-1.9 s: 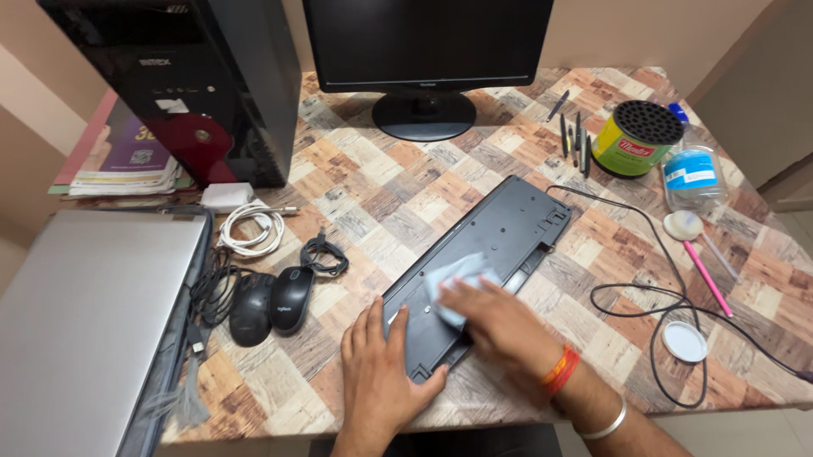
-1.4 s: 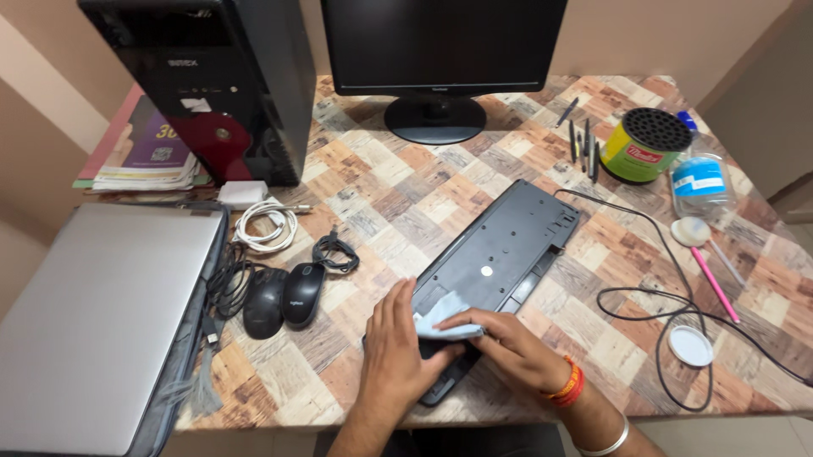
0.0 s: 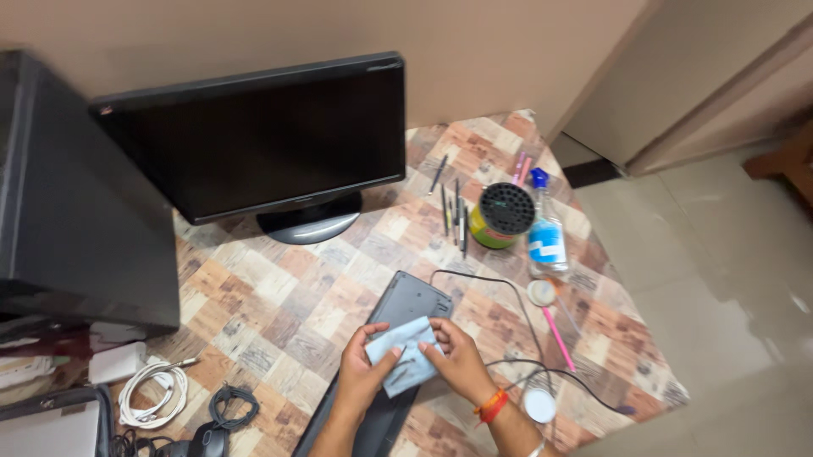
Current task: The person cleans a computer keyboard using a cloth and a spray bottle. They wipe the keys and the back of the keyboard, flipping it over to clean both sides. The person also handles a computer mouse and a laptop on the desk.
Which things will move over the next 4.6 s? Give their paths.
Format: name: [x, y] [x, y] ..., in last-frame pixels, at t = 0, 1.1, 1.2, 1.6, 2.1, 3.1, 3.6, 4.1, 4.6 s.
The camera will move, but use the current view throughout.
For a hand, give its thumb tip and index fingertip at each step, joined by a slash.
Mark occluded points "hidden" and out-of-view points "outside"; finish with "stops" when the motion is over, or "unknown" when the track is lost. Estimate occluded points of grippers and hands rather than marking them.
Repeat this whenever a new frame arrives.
light blue cloth: [405, 354] [406, 315] [402, 309] [393, 302] [404, 290] [445, 226] [428, 216] [443, 221] [435, 231]
clear spray bottle with blue nozzle: [545, 231] [498, 256] [475, 265] [433, 308] [437, 337] [512, 273] [530, 279] [540, 307] [552, 277]
left hand: [398, 351]/[390, 328] [390, 307]/[393, 297] [391, 305]/[391, 294] [374, 298]/[380, 285] [374, 282]/[388, 264] [421, 235]/[426, 201] [398, 208]/[413, 190] [412, 212]/[421, 192] [430, 237]/[419, 205]
right hand: [420, 345]/[421, 327] [475, 284]/[509, 274] [455, 293]/[481, 278] [416, 349]/[444, 315] [442, 386]/[443, 328] [505, 283]/[495, 239] [514, 228]/[493, 218] [505, 256]/[491, 259] [522, 236]/[514, 212]

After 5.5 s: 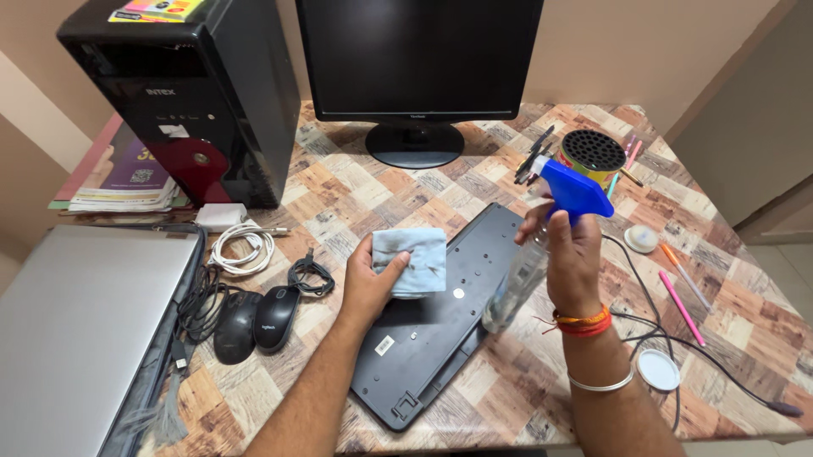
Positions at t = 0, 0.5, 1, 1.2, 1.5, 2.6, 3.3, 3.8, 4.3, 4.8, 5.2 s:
black keyboard: [450, 311] [450, 311] [450, 311] [450, 311] [450, 311] [445, 304] [432, 281] [424, 272] stops
light blue cloth: [412, 261] [419, 294] [426, 314] [426, 315] [401, 295] [464, 249] [427, 289] [422, 298] [420, 270] [431, 291] [431, 297]
clear spray bottle with blue nozzle: [531, 260] [413, 208] [384, 209] [350, 211] [322, 211] stops
left hand: [405, 255]/[398, 241] [408, 283]/[413, 270] [417, 298]/[415, 282] [412, 297]/[410, 283] [388, 276]/[376, 271] [421, 313]/[434, 283] [390, 281]/[402, 246] [407, 271]/[419, 261] [385, 250]/[400, 240] [399, 271]/[407, 253] [412, 288]/[415, 270]
right hand: [560, 212]/[538, 198] [412, 194]/[417, 167] [393, 248]/[391, 210] [359, 249]/[356, 211] [335, 250]/[338, 211] [480, 253]/[474, 230] [448, 307]/[424, 290] [428, 315]/[413, 312] [443, 291]/[425, 278] [440, 329]/[421, 286] [434, 341]/[420, 289]

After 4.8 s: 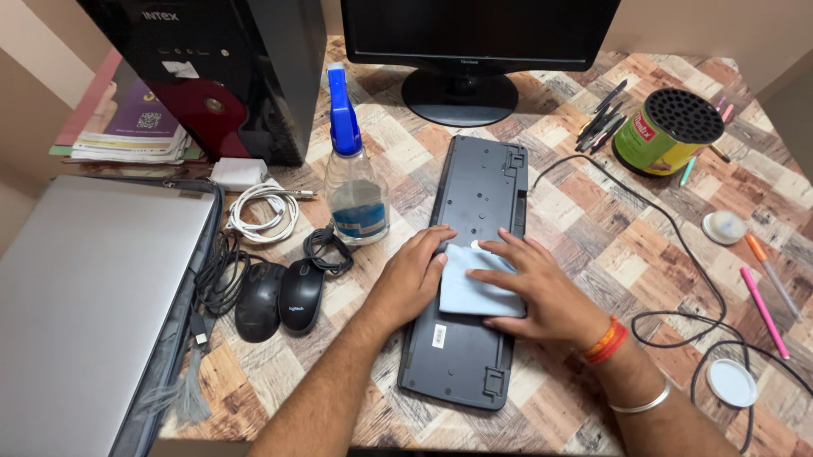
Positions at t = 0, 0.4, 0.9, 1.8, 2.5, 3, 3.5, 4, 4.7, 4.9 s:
black keyboard: [470, 260] [474, 256] [473, 257] [477, 261] [479, 259] [478, 256] [477, 249] [469, 247] [488, 293] [491, 291]
light blue cloth: [478, 282] [477, 287] [459, 280] [434, 371] [452, 362] [440, 374] [485, 275] [469, 285] [487, 263] [458, 282]
left hand: [442, 256]/[451, 234] [455, 275]/[459, 254] [450, 256]/[457, 244] [447, 254]/[452, 234] [444, 254]/[446, 225] [463, 271]/[452, 228] [458, 278]/[464, 239] [448, 273]/[456, 237] [446, 265]/[452, 247] [440, 265]/[451, 249]
right hand: [486, 325]/[467, 276] [480, 340]/[466, 278] [473, 307]/[462, 291] [462, 378]/[429, 373] [479, 361]/[453, 357] [470, 380]/[443, 380] [507, 300]/[486, 288] [499, 301]/[473, 290] [511, 288]/[488, 261] [482, 312]/[455, 290]

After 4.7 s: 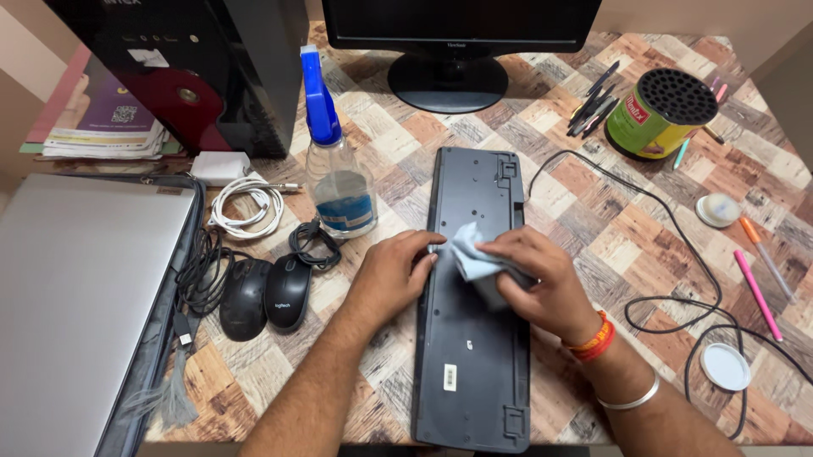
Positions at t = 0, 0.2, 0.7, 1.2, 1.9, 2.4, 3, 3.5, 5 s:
black keyboard: [475, 289] [477, 287] [475, 292] [464, 325] [466, 332] [466, 331] [466, 336] [466, 338] [459, 319]
light blue cloth: [476, 256] [447, 277] [470, 263] [483, 229] [449, 305] [445, 300] [436, 339] [437, 294] [419, 426]
left hand: [435, 260]/[441, 241] [429, 260]/[440, 243] [433, 271]/[442, 237] [439, 279]/[418, 282] [408, 258]/[437, 235] [406, 248]/[432, 223] [399, 254]/[422, 207] [402, 255]/[427, 210] [436, 266]/[436, 232]
right hand: [502, 282]/[477, 255] [472, 307]/[445, 285] [501, 280]/[473, 257] [510, 252]/[496, 218] [457, 360]/[435, 312] [455, 344]/[444, 332] [468, 360]/[439, 357] [465, 304]/[437, 296] [471, 456]/outside

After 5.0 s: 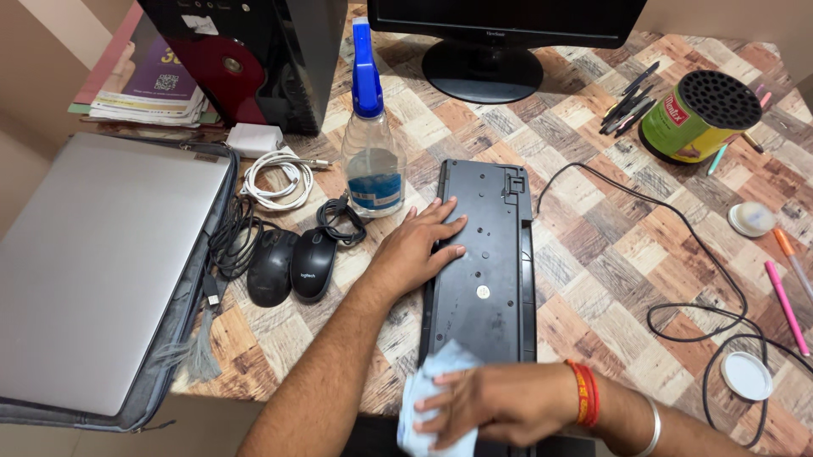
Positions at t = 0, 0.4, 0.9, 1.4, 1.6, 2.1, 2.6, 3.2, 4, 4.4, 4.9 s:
black keyboard: [480, 307] [482, 303] [484, 304] [481, 299] [482, 298] [483, 295] [477, 286] [479, 281] [478, 276] [474, 260] [476, 256]
light blue cloth: [436, 404] [451, 354] [473, 307] [470, 282] [454, 337] [461, 300] [445, 367] [437, 374] [493, 334] [467, 311] [482, 321]
left hand: [461, 253]/[464, 220] [463, 251]/[466, 217] [462, 249]/[467, 214] [459, 240]/[465, 212] [462, 241]/[466, 213] [464, 263]/[465, 226] [462, 245]/[463, 213] [470, 277]/[463, 214] [466, 261]/[462, 211] [453, 232]/[457, 211] [461, 269]/[461, 228]
right hand: [485, 438]/[437, 451] [478, 343]/[448, 334] [475, 306]/[473, 276] [481, 300]/[451, 284] [487, 352]/[444, 347] [493, 321]/[444, 314] [474, 356]/[444, 366] [475, 400]/[437, 409] [516, 360]/[492, 364] [495, 332]/[460, 323] [514, 350]/[486, 352]

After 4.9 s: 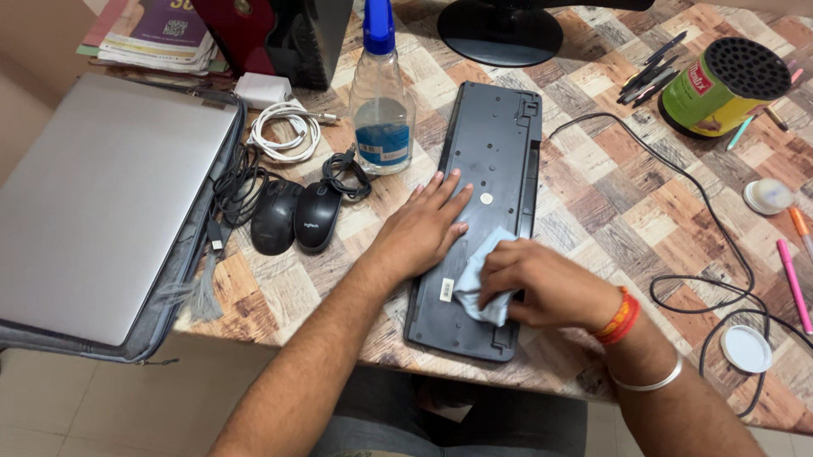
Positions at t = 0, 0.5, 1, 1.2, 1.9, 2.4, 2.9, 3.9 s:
black keyboard: [481, 216] [483, 214] [485, 230] [490, 240] [495, 251] [498, 253] [495, 262] [482, 267]
light blue cloth: [483, 277] [431, 317] [489, 295] [537, 225] [454, 300] [475, 245] [522, 208] [507, 242]
left hand: [465, 228]/[468, 188] [465, 223]/[469, 184] [460, 214]/[468, 200] [450, 195]/[461, 187] [433, 223]/[458, 212] [435, 213]/[460, 166] [458, 225]/[464, 200] [458, 230]/[457, 205]
right hand: [513, 307]/[485, 306] [444, 335]/[415, 332] [518, 297]/[492, 296] [547, 223]/[537, 205] [470, 337]/[444, 339] [486, 280]/[458, 278] [538, 240]/[499, 234] [500, 255]/[502, 215]

